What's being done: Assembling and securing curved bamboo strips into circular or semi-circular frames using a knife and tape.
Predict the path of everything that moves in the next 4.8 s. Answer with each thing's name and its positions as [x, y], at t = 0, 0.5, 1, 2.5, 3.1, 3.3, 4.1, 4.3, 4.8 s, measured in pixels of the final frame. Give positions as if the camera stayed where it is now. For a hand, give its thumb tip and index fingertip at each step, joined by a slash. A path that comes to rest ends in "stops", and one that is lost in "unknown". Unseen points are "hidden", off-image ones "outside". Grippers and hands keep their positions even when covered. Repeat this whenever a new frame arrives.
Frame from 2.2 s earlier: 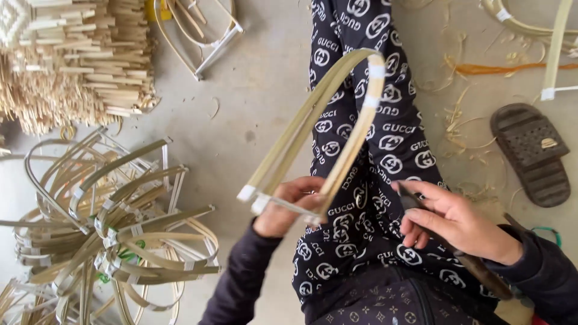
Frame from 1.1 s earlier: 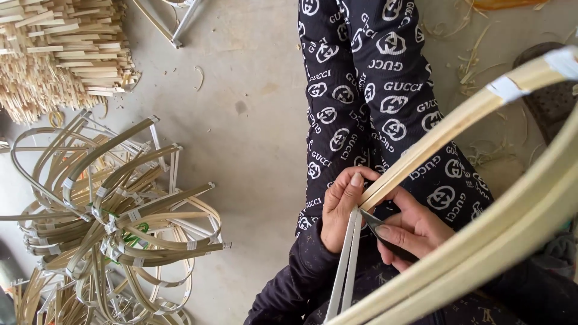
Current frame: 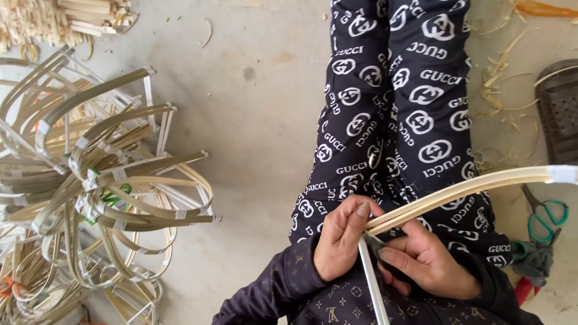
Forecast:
U-shaped bamboo frame with white taped crossbar: [461, 226] [453, 218] [437, 250] [429, 256] [405, 260] [397, 263] [360, 239] [366, 234] [375, 235]
knife with wooden handle: [393, 262] [395, 260] [410, 256] [402, 260] [390, 258] [391, 256] [387, 213] [403, 230] [469, 269]
left hand: [362, 208]/[378, 216] [359, 202]/[374, 210] [322, 236]/[336, 246] [349, 240]/[355, 248] [320, 262]/[327, 277] [314, 268]/[319, 282] [324, 238]/[339, 234] [350, 234]/[363, 225] [366, 216]/[380, 201]
right hand: [390, 253]/[380, 216] [387, 248]/[377, 201] [408, 242]/[394, 224] [399, 245]/[388, 234] [394, 249]/[385, 246] [398, 250]/[387, 248] [383, 227]/[398, 196] [386, 233]/[386, 193] [418, 217]/[395, 190]

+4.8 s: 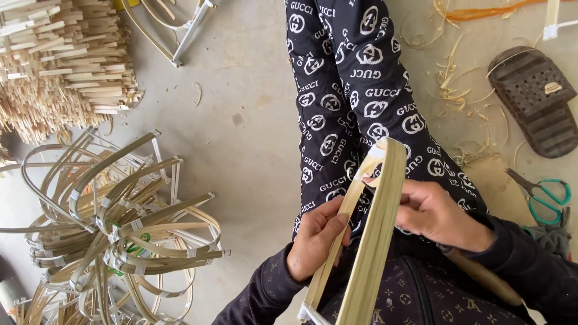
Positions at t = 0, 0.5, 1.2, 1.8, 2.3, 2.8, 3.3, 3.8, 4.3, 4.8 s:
U-shaped bamboo frame with white taped crossbar: [359, 235] [328, 185] [343, 169] outside outside hidden hidden hidden hidden hidden
U-shaped bamboo frame with white taped crossbar: [167, 25] [167, 25] [167, 25] [167, 25] [167, 25] [190, 53] [226, 139] [270, 209] [318, 143] [373, 183]
knife with wooden handle: [447, 251] [418, 207] [433, 167] [530, 69] [475, 129] [448, 112] [428, 160] [421, 174] [402, 204] [398, 195]
left hand: [343, 217]/[357, 202] [338, 193]/[352, 182] [330, 170]/[335, 151] [229, 129]/[235, 119] [205, 98]/[178, 80] [217, 97]/[216, 90] [248, 210]/[257, 199] [260, 240]/[291, 233] [331, 186]/[341, 174] [327, 185]/[338, 177]
right hand: [391, 210]/[369, 190] [372, 187]/[351, 160] [414, 171]/[431, 96] outside [467, 85]/[445, 89] [445, 86]/[425, 80] [411, 114]/[388, 79] [388, 130]/[358, 116] [372, 160]/[346, 156] [380, 175]/[360, 169]

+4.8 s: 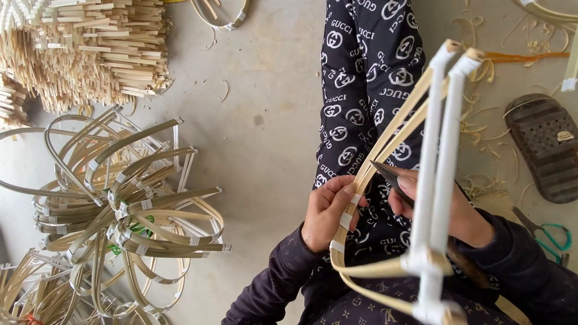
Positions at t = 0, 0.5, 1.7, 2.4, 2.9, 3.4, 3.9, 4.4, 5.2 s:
U-shaped bamboo frame with white taped crossbar: [402, 190] [445, 212] [401, 243] [417, 246] [425, 260] [408, 233] [386, 237] [399, 250] [436, 269]
knife with wooden handle: [420, 208] [443, 236] [381, 227] [377, 245] [376, 257] [372, 239] [375, 243] [378, 246] [382, 255]
left hand: [349, 187]/[361, 182] [352, 195]/[368, 186] [346, 244]/[361, 241] [358, 228]/[373, 229] [350, 242]/[364, 239] [349, 236]/[361, 236] [336, 256]/[350, 253] [337, 252]/[350, 248] [353, 231]/[365, 234]
right hand: [405, 185]/[385, 176] [407, 201]/[391, 187] [385, 237]/[372, 226] [375, 239]/[360, 219] [371, 248]/[354, 227] [372, 239]/[363, 220] [405, 229]/[390, 213] [368, 235]/[356, 220] [373, 236]/[365, 223]

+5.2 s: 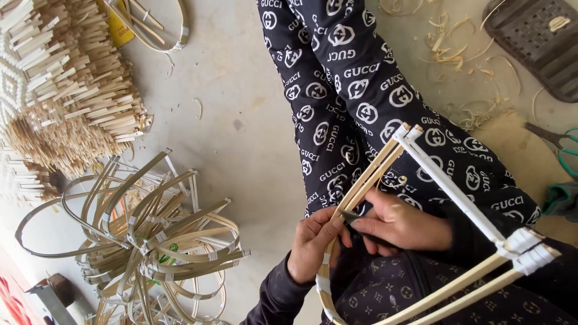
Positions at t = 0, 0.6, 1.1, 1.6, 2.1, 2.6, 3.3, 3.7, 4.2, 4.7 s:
U-shaped bamboo frame with white taped crossbar: [415, 239] [366, 252] [366, 228] [359, 241] [354, 247] [343, 249] [337, 201] [279, 143] [328, 57] [410, 99]
knife with wooden handle: [372, 235] [419, 226] [360, 216] [393, 222] [435, 229] [428, 228] [388, 161] [428, 63] [422, 79] [422, 79]
left hand: [336, 219]/[352, 217] [318, 251]/[336, 248] [334, 223]/[351, 225] [325, 237]/[341, 239] [323, 245]/[339, 246] [316, 247]/[333, 250] [320, 221]/[335, 217] [324, 177]/[341, 172] [296, 177]/[277, 142] [326, 232]/[332, 217]
right hand: [357, 219]/[350, 206] [390, 191]/[376, 181] [360, 220]/[359, 211] [381, 192]/[374, 185] [389, 188]/[376, 182] [388, 196]/[369, 196] [384, 171]/[373, 144] [411, 66]/[409, 22] [395, 121]/[381, 90] [384, 113]/[373, 91]

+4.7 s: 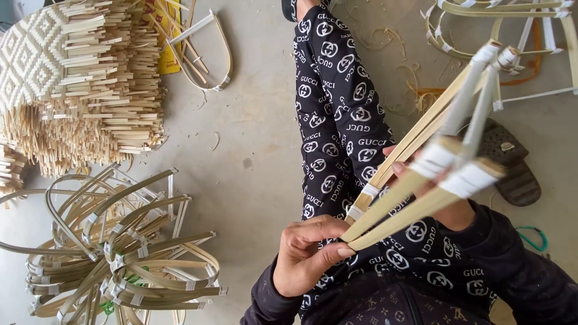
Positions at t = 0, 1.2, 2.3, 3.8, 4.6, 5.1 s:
U-shaped bamboo frame with white taped crossbar: [424, 158] [396, 242] [350, 171] [438, 225] [427, 224] [426, 246]
knife with wooden handle: [426, 151] [426, 151] [465, 184] [386, 262] [381, 272] [423, 247]
left hand: [349, 248]/[355, 236] [318, 178]/[342, 173] [335, 200]/[348, 186] [344, 210]/[361, 210] [349, 218]/[366, 220] [336, 238]/[352, 242]
right hand: [397, 168]/[390, 151] [415, 189]/[399, 181] [454, 168]/[460, 156] [375, 247]/[362, 221] [380, 258]/[365, 219] [410, 231]/[394, 209]

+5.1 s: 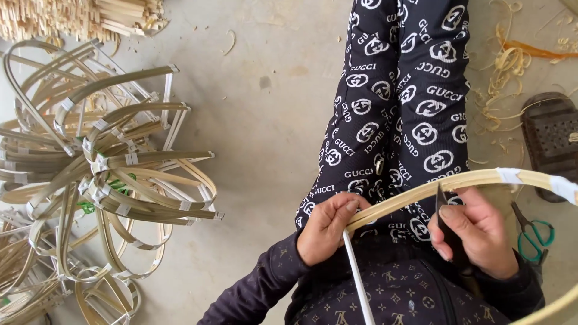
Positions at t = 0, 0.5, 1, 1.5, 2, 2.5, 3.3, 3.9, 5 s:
U-shaped bamboo frame with white taped crossbar: [465, 239] [474, 237] [464, 243] [473, 238] [441, 254] [460, 248] [409, 248] [369, 247] [368, 243]
knife with wooden handle: [452, 235] [406, 249] [456, 238] [431, 256] [432, 244] [402, 253] [417, 240] [398, 243] [449, 263]
left hand: [356, 204]/[372, 212] [365, 206]/[382, 214] [350, 215]/[365, 220] [373, 211]/[384, 218] [344, 233]/[353, 242] [364, 224]/[373, 231] [360, 221]/[371, 227] [346, 232]/[358, 232] [364, 214]/[379, 208]
right hand: [441, 215]/[428, 185] [409, 233]/[392, 213] [452, 212]/[439, 185] [425, 234]/[412, 204] [427, 230]/[416, 217] [397, 239]/[384, 218] [406, 218]/[396, 206] [389, 233]/[382, 215] [397, 219]/[378, 214]

